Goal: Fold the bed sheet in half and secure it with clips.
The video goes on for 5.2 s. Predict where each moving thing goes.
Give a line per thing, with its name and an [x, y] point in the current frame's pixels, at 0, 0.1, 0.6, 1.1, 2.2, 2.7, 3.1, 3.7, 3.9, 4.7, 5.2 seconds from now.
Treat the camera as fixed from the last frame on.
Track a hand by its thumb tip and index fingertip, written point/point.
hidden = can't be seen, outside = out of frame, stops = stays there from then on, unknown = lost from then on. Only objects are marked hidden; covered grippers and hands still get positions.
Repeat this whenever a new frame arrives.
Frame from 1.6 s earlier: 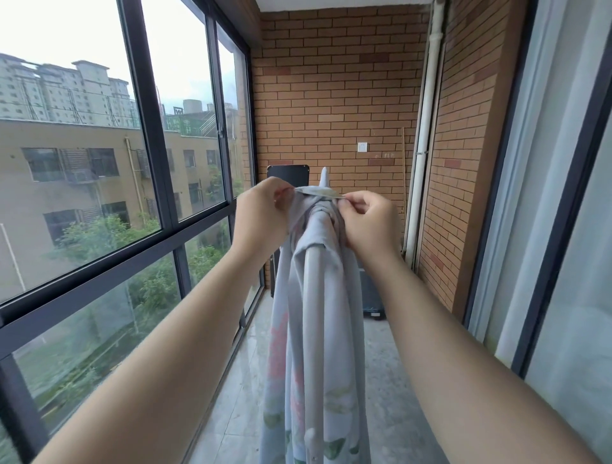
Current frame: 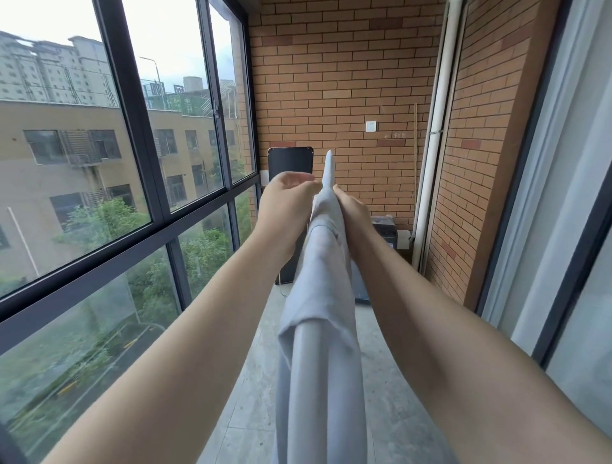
white floral bed sheet: [323, 306] [321, 303] [313, 306] [316, 327] [328, 399] [329, 401] [327, 389] [296, 407] [295, 413] [300, 452] outside
left hand: [319, 178]/[320, 176] [325, 179]/[327, 171] [348, 240]/[340, 190] [349, 240]/[338, 204] [294, 391]/[278, 391] [244, 450]/[238, 439] outside outside outside outside outside
right hand: [330, 189]/[320, 200] [327, 190]/[321, 202] [336, 181]/[329, 191] [340, 191]/[333, 200] [323, 409]/[355, 388] [381, 462]/[386, 450] outside outside outside outside outside

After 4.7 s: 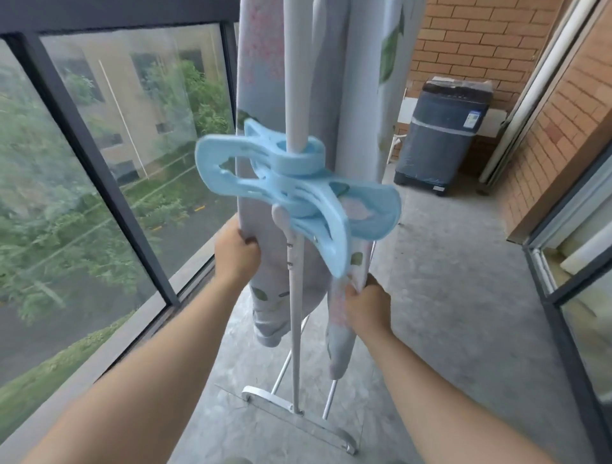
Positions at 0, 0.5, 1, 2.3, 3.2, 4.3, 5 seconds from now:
white floral bed sheet: [320, 144] [320, 200] [326, 225] [340, 241] [336, 239] [360, 57] [360, 57]
large light blue clip: [258, 161] hidden hidden hidden hidden [254, 177] [275, 167]
left hand: [250, 243]/[254, 237] [273, 310]/[272, 311] [277, 355]/[281, 354] [293, 371]/[300, 367] [293, 378]/[294, 372] [206, 196]/[210, 155] [219, 161]/[294, 127]
right hand: [349, 282]/[351, 283] [327, 334]/[326, 338] [333, 369]/[328, 373] [304, 390]/[304, 387] [303, 392]/[299, 382] [408, 58]/[381, 127] [316, 237]/[375, 192]

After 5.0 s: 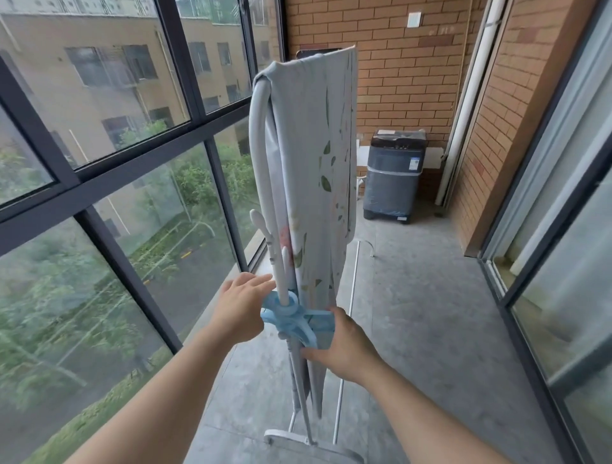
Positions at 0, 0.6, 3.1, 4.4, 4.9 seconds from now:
large light blue clip: [274, 306] [266, 312] [290, 25] hidden hidden
large light blue clip: [308, 326] [315, 321] [434, 100] [417, 49] [395, 33]
left hand: [248, 312]/[281, 284] [261, 322]/[257, 292] [379, 7]/outside [412, 63]/[404, 57] [375, 52]/[371, 29]
right hand: [299, 348]/[326, 307] [322, 337]/[337, 327] [423, 123]/[436, 115] [423, 41]/[417, 36] [399, 17]/[396, 27]

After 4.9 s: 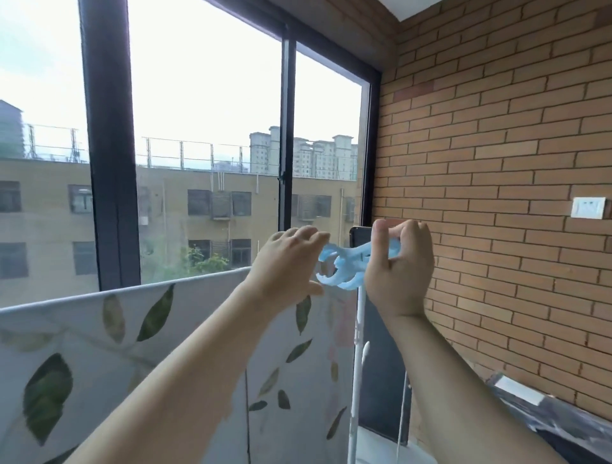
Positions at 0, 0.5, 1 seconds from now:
white floral bed sheet: [191, 368] [169, 372] [124, 409]
large light blue clip: [352, 264] [342, 251] [326, 257]
left hand: [329, 290]/[326, 235] [300, 247]/[287, 266] [296, 258]/[286, 273]
right hand: [384, 221]/[387, 244] [350, 208]/[360, 224] [312, 216]/[316, 223]

